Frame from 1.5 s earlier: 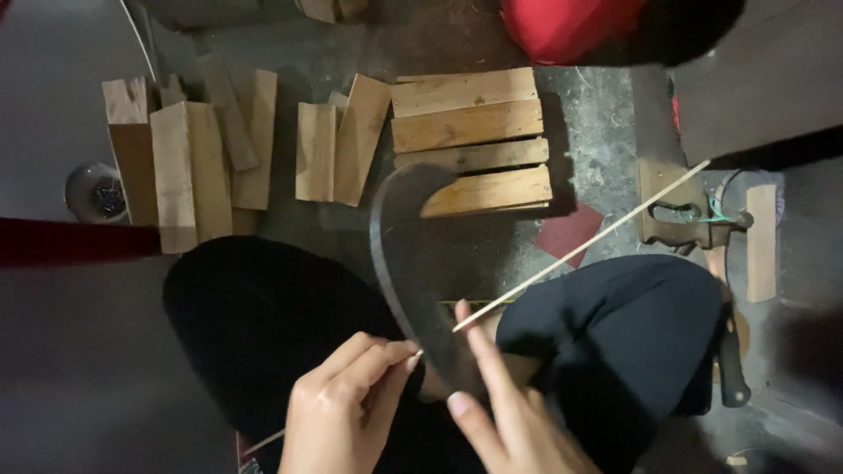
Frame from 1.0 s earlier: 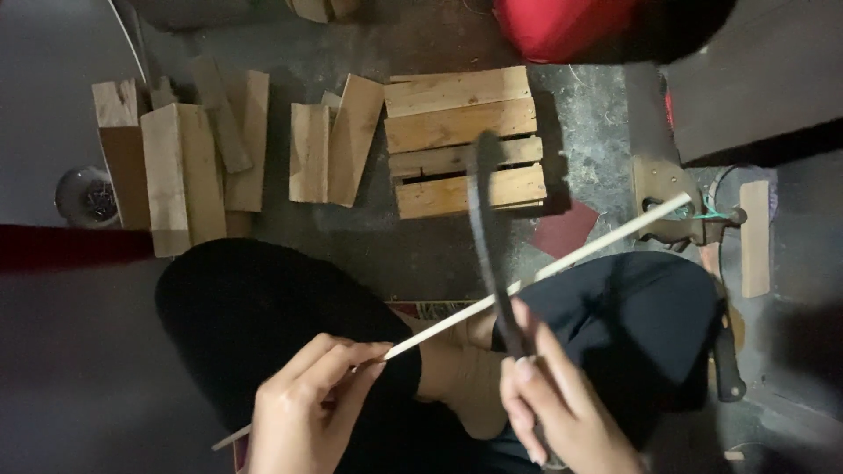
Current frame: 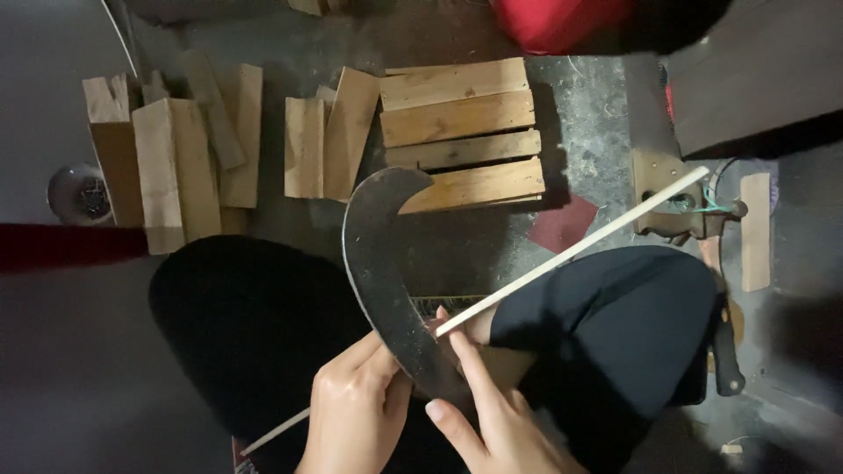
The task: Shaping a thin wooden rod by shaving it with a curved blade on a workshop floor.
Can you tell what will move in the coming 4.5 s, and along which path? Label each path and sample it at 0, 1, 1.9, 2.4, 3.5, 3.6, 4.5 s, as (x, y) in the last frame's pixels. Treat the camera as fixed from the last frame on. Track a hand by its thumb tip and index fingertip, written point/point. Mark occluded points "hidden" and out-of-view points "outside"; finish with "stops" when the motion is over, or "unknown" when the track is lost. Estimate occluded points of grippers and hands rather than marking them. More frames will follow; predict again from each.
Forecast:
curved sickle blade with wooden handle: (398, 316) (396, 312) (391, 312) (524, 285) (401, 318) (404, 319) (481, 277)
thin pale wooden rod: (477, 309) (497, 319) (491, 318) (456, 280) (532, 307) (526, 310) (483, 303)
left hand: (399, 382)/(429, 340) (406, 387)/(434, 357) (395, 388)/(421, 369) (378, 363)/(391, 320) (410, 391)/(437, 384) (413, 392)/(440, 382) (389, 382)/(418, 347)
right hand: (442, 406)/(456, 327) (445, 407)/(468, 311) (445, 411)/(475, 315) (527, 384)/(523, 337) (454, 422)/(467, 373) (457, 421)/(468, 368) (493, 374)/(508, 338)

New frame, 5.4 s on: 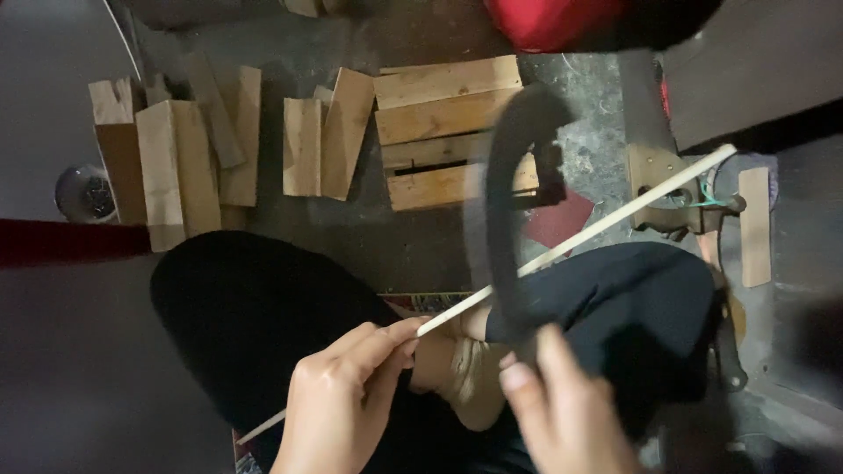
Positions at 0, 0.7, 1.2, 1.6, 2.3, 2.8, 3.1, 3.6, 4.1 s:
curved sickle blade with wooden handle: (507, 270) (539, 272) (501, 284) (404, 306) (411, 301) (487, 271) (535, 264) (439, 289) (568, 251)
thin pale wooden rod: (485, 292) (483, 285) (539, 270) (539, 274) (536, 280) (479, 306) (490, 281) (515, 294) (495, 294)
left hand: (401, 360)/(423, 328) (400, 356)/(420, 324) (411, 348)/(424, 317) (398, 380)/(424, 333) (392, 375)/(420, 344) (394, 361)/(415, 338) (390, 350)/(406, 324) (398, 367)/(425, 337) (393, 362)/(406, 343)
right hand: (520, 373)/(521, 345) (553, 344)/(529, 303) (507, 342)/(511, 257) (443, 404)/(469, 309) (450, 397)/(479, 307) (508, 364)/(544, 303) (542, 365)/(555, 296) (474, 391)/(492, 330) (560, 336)/(567, 302)

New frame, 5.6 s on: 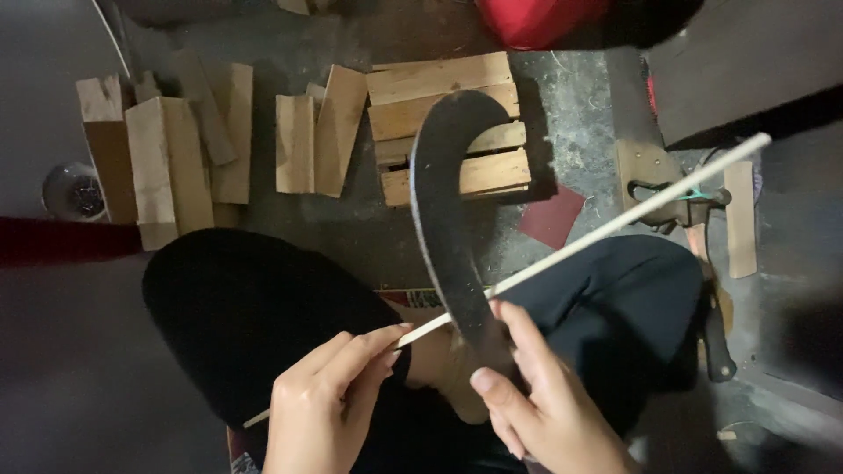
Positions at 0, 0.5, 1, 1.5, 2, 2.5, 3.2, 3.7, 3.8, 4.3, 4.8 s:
curved sickle blade with wooden handle: (458, 276) (404, 292) (388, 306) (401, 289) (418, 284) (403, 295) (495, 271) (395, 301) (402, 293) (384, 293) (552, 242)
thin pale wooden rod: (508, 283) (520, 277) (489, 289) (486, 290) (509, 274) (499, 269) (468, 291) (500, 280) (493, 281) (500, 256) (449, 270)
left hand: (381, 366)/(400, 337) (409, 376)/(434, 337) (392, 382)/(423, 356) (396, 374)/(420, 362) (408, 360)/(430, 344) (403, 357)/(422, 310) (402, 348)/(415, 335) (394, 368)/(416, 334) (395, 361)/(413, 331) (384, 354)/(410, 316) (372, 337)/(387, 327)
right hand: (486, 377)/(490, 306) (450, 395)/(454, 302) (439, 397)/(455, 308) (448, 400)/(467, 319) (476, 405)/(481, 312) (460, 398)/(446, 308) (520, 368)/(518, 303) (458, 416)/(456, 331) (473, 397)/(476, 321) (450, 402)/(444, 320) (545, 318)/(550, 250)

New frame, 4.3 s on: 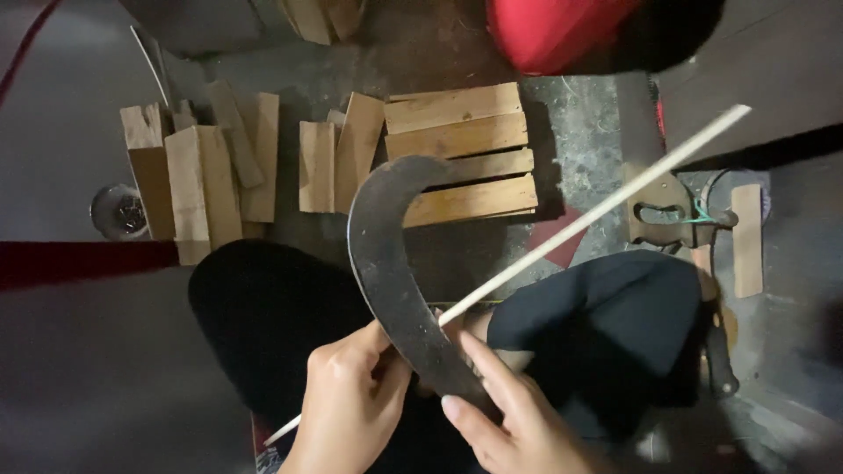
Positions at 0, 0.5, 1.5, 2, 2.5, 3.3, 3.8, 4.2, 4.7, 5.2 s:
curved sickle blade with wooden handle: (398, 305) (557, 261) (507, 272) (497, 267) (400, 306) (397, 309) (427, 288) (406, 306) (438, 300) (517, 292)
thin pale wooden rod: (507, 274) (459, 286) (468, 287) (465, 300) (506, 289) (506, 293) (483, 301) (523, 270) (503, 289) (474, 278)
left hand: (397, 363)/(422, 328) (386, 346)/(400, 337) (391, 352)/(404, 340) (393, 361)/(407, 345) (398, 373)/(417, 326) (406, 365)/(419, 348) (399, 359)/(415, 352) (403, 368)/(429, 329) (414, 362)/(438, 338) (400, 340)/(416, 317)
right hand: (458, 409)/(453, 332) (550, 333)/(556, 267) (525, 378)/(528, 297) (516, 358)/(520, 292) (452, 406)/(447, 331) (451, 406)/(448, 348) (469, 389)/(474, 342) (456, 411)/(456, 348) (484, 383)/(476, 348) (539, 389)/(516, 332)

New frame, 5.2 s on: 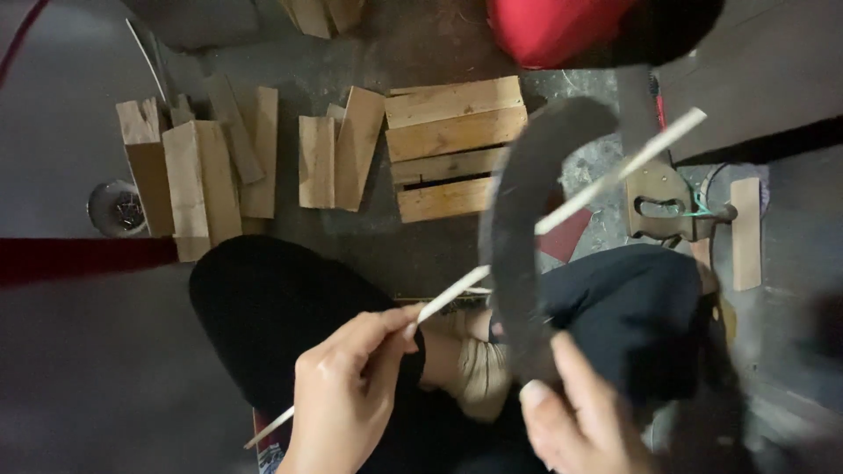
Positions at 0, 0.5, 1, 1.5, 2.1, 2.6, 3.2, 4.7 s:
curved sickle blade with wooden handle: (518, 290) (491, 286) (506, 312) (506, 312) (506, 312) (630, 339) (421, 312) (475, 302)
thin pale wooden rod: (474, 276) (439, 265) (497, 282) (492, 258) (487, 243) (428, 235) (499, 275) (480, 313)
small wood shaving: (478, 290) (478, 290) (533, 284) hidden hidden hidden hidden hidden
left hand: (399, 340)/(415, 316) (398, 324)/(401, 299) (448, 324)/(459, 303) (434, 317)/(447, 292) (431, 309)/(430, 283) (384, 299)/(394, 286) (404, 360)/(424, 339) (398, 357)/(405, 345)
right hand: (540, 387)/(516, 330) (484, 288)/(494, 272) (506, 310)/(513, 276) (744, 308)/(743, 304) (510, 284)/(513, 262) (689, 328)/(598, 299) (468, 405)/(450, 351) (500, 396)/(520, 339)

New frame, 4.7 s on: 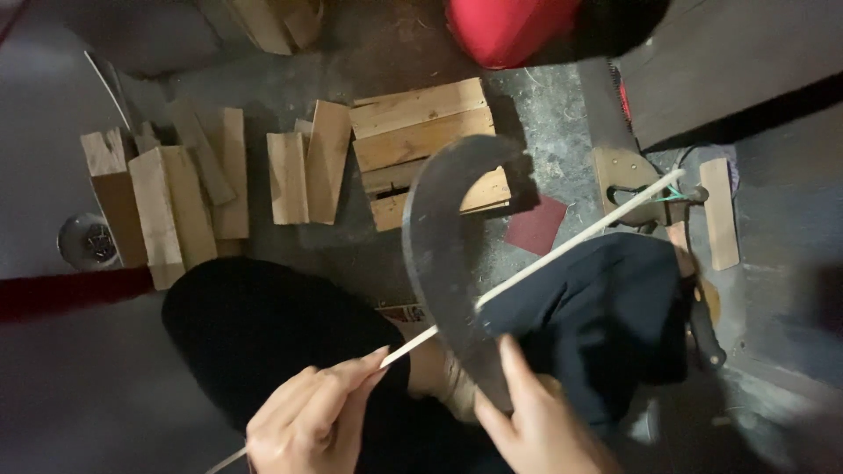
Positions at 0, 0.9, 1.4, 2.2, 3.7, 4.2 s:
curved sickle blade with wooden handle: (454, 309) (550, 279) (482, 297) (488, 314) stops
thin pale wooden rod: (450, 321) (370, 270) (408, 259) (414, 256) (429, 257) (476, 282)
left hand: (372, 371)/(377, 360) (322, 351)/(326, 329) (371, 317)/(375, 300) (374, 320)/(375, 302) (387, 333)/(386, 301) (410, 359)/(420, 319)
right hand: (486, 402)/(502, 343) (531, 291)/(548, 274) (462, 291)/(482, 273) (476, 243)/(475, 243) (520, 290)/(517, 295) (503, 264)/(494, 279)

